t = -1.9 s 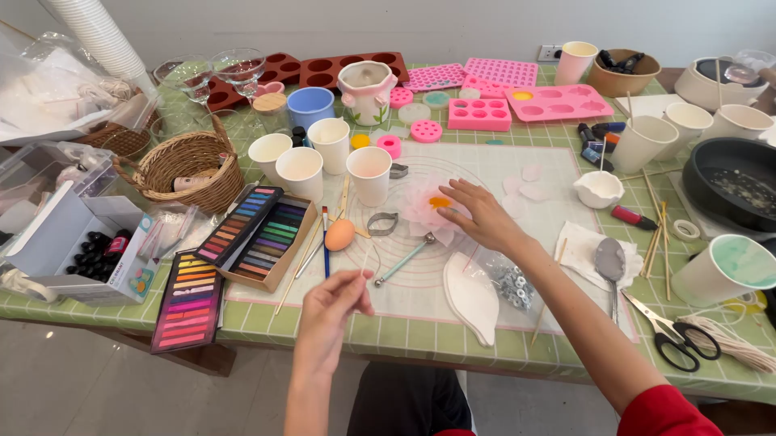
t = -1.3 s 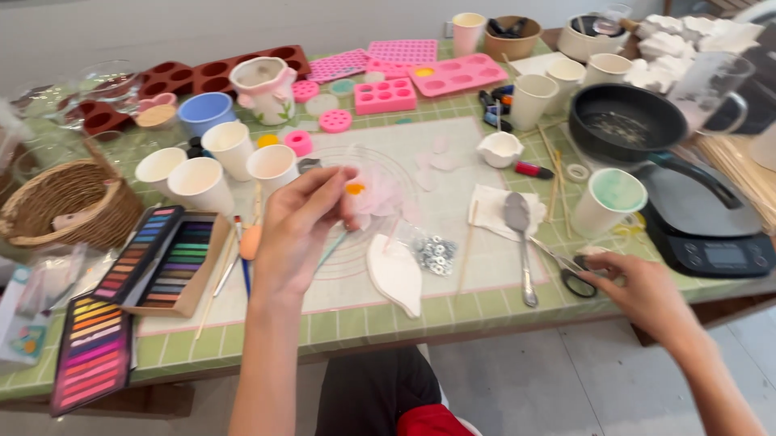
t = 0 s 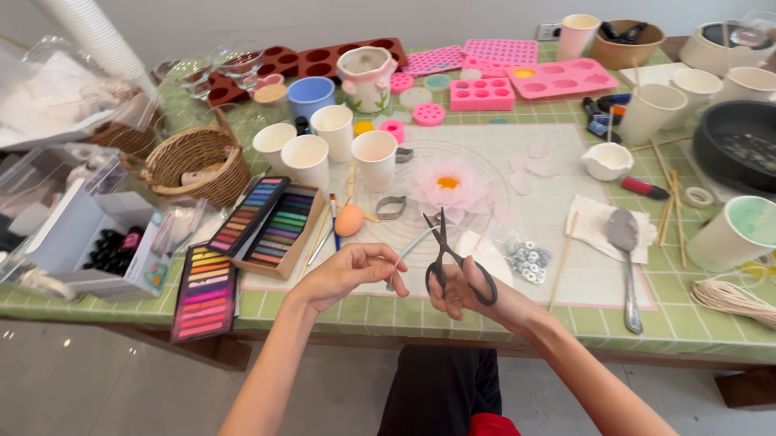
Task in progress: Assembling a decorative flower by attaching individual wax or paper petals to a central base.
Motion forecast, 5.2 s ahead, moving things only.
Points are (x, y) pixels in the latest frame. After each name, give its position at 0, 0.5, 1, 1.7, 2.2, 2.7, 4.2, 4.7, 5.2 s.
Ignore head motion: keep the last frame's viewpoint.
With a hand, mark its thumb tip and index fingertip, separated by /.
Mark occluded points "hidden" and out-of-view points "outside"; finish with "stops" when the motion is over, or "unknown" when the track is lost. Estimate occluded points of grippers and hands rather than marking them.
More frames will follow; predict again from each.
black-handled scissors: (451, 257) (443, 252) (456, 251) (441, 246) (435, 246) (431, 250) (410, 254) (407, 258) (392, 252)
short candle wick: (404, 257) (415, 241) (429, 231) (424, 226) (415, 225) (415, 231) (396, 240) (391, 242) (356, 214)
left hand: (392, 270)/(403, 273) (408, 247)/(414, 262) (419, 235)/(425, 240) (415, 229)/(423, 236) (408, 228)/(413, 232) (412, 233)/(413, 241) (395, 245)/(394, 252) (388, 245)/(386, 247) (353, 214)/(363, 220)
right hand: (477, 253)/(437, 297) (451, 259)/(455, 295) (454, 267)/(477, 296) (445, 254)/(458, 290) (435, 256)/(455, 286) (429, 259)/(452, 291) (409, 269)/(447, 296) (403, 269)/(440, 297) (388, 272)/(426, 290)

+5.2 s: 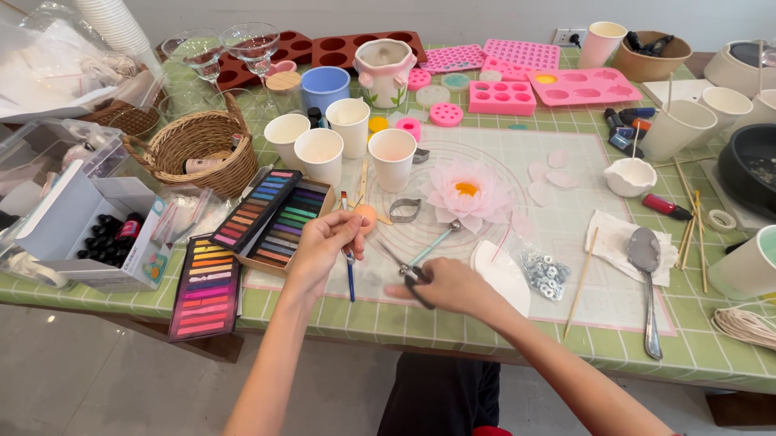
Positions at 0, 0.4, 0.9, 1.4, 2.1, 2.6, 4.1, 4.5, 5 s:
black-handled scissors: (407, 271) (392, 281) (392, 289) stops
short candle wick: (361, 220) (354, 226) (428, 245) (475, 222) (462, 229) (456, 229) (537, 116) (575, 148) (580, 182)
metal spoon: (647, 281) (647, 281) (647, 281) (647, 281) (647, 281) (647, 281) (620, 290) (637, 283) (665, 279)
left hand: (358, 221)/(368, 227) (352, 228)/(361, 224) (426, 224)/(427, 222) (472, 201)/(472, 199) (463, 217)/(464, 214) (459, 223)/(459, 219) (559, 83)/(559, 84) (602, 123)/(602, 127) (585, 189)/(580, 184)
right hand: (393, 283)/(431, 302) (403, 296)/(422, 270) (431, 280)/(429, 245) (468, 265)/(470, 245) (455, 258)/(460, 250) (450, 258)/(455, 254) (597, 316)/(620, 315) (630, 302)/(632, 303) (660, 297)/(668, 295)

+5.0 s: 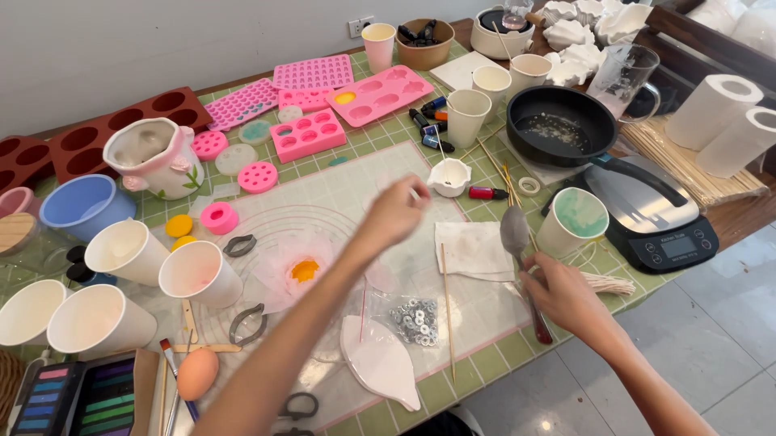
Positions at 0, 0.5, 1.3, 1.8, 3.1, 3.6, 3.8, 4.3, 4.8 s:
short candle wick: (422, 197) (456, 210) (442, 190) (332, 121) (384, 77) (369, 82) (364, 90) (363, 205) (420, 224)
metal spoon: (521, 260) (526, 255) (511, 263) (490, 282) stops
white paper towel: (472, 249) (479, 248) (471, 228) (459, 257) stops
small glass cup with wooden handle: (515, 15) (515, 15) (515, 15) (515, 15) (495, 59) (508, 26) (517, 16) (470, 229) (450, 270)
left hand: (429, 203)/(424, 199) (452, 231)/(452, 222) (445, 210)/(440, 204) (345, 96)/(367, 85) (389, 77)/(393, 79) (376, 78)/(382, 81) (369, 86)/(376, 88) (375, 199)/(382, 201) (432, 217)/(442, 217)
right hand: (524, 276)/(528, 269) (528, 273)/(530, 268) (509, 278)/(518, 276) (484, 223)/(497, 223) (507, 66)/(510, 84) (532, 35)/(528, 51) (551, 28)/(546, 51) (505, 257)/(496, 257) (467, 295)/(464, 301)

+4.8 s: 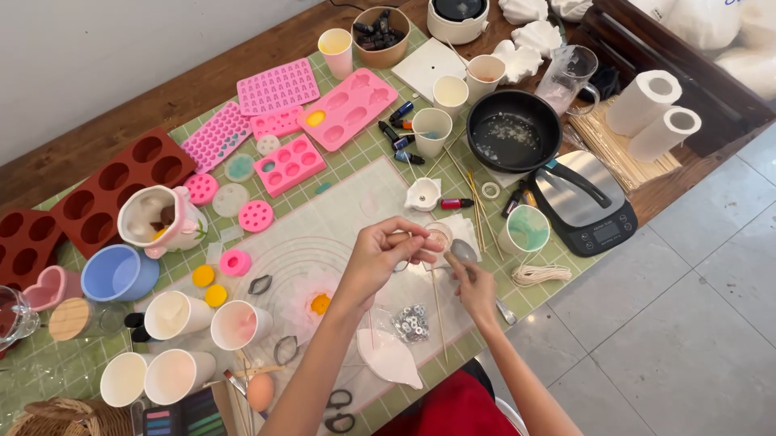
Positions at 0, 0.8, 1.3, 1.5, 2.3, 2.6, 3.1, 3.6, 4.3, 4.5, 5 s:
short candle wick: (409, 245) (454, 191) (471, 161) (466, 154) (440, 115) (428, 116) (418, 142) (414, 142) (403, 134) (403, 138) (402, 126)
black frying pan: (513, 131) (513, 131) (515, 126) (519, 130) outside outside outside outside stops
left hand: (418, 238)/(426, 235) (460, 179)/(466, 177) (479, 153)/(483, 152) (475, 144)/(478, 144) (446, 106)/(450, 107) (432, 107)/(436, 109) (423, 134)/(426, 137) (416, 138)/(419, 139) (404, 130)/(407, 131) (403, 133)/(407, 135) (402, 121)/(406, 122)
right hand: (455, 264)/(453, 266) (573, 174)/(589, 161) (569, 184)/(578, 194) (580, 188)/(589, 199) (527, 39)/(533, 53) (492, 27)/(502, 45) (481, 31)/(491, 49) (499, 34)/(500, 32) (490, 40)/(488, 38) (489, 39)/(490, 37) (496, 31)/(511, 50)

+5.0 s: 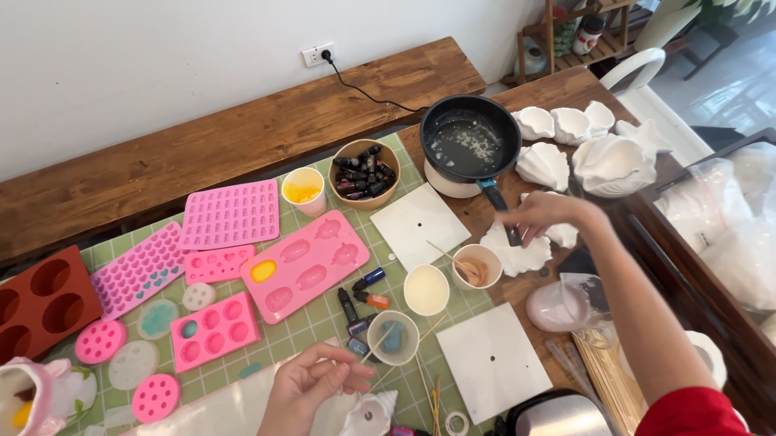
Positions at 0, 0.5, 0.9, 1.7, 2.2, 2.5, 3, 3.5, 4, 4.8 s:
short candle wick: (342, 371) (324, 422) outside outside outside outside outside outside outside outside
black frying pan: (470, 137) (466, 138) (466, 158) stops
left hand: (342, 368)/(350, 360) (322, 418)/(333, 411) outside outside outside outside outside outside outside outside
right hand: (499, 213)/(516, 230) (528, 224)/(545, 224) (473, 292)/(472, 266) outside outside outside outside outside outside outside

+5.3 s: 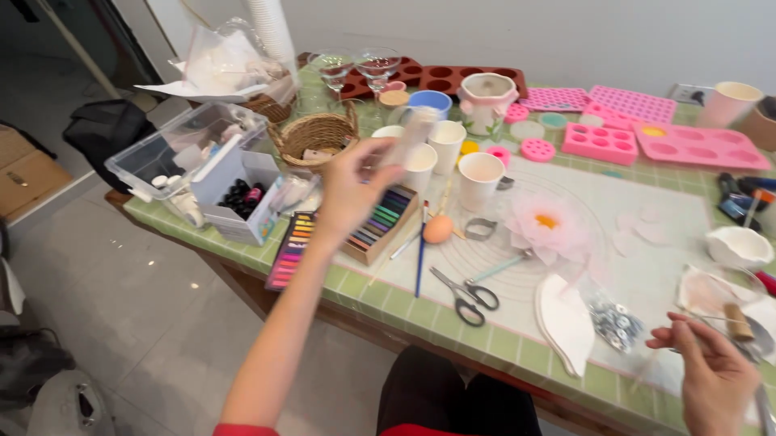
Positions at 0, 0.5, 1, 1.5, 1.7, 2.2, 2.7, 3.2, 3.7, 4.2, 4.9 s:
short candle wick: (697, 317) (624, 265) (538, 304) (566, 349) (565, 349) (568, 342) (576, 343) (571, 339) (595, 349) (584, 340) (474, 232)
bundle of cotton wick string: (409, 139) (309, 99) (325, 147) stops
left hand: (402, 169)/(396, 141) (310, 112)/(297, 98) (537, 307)/(537, 273) (568, 329)/(578, 342) (570, 330)/(584, 355) (551, 303)/(575, 324) (553, 301)/(585, 318) (577, 320)/(595, 329) (598, 341)/(607, 335) (593, 334)/(599, 330) (471, 235)/(462, 232)
right hand: (680, 326)/(670, 322) (601, 278)/(596, 271) (544, 319)/(540, 306) (572, 376)/(571, 361) (576, 381)/(573, 363) (584, 386)/(593, 354) (597, 396)/(600, 385) (577, 391)/(583, 360) (603, 371)/(605, 346) (592, 371)/(588, 350) (641, 342)/(635, 331)

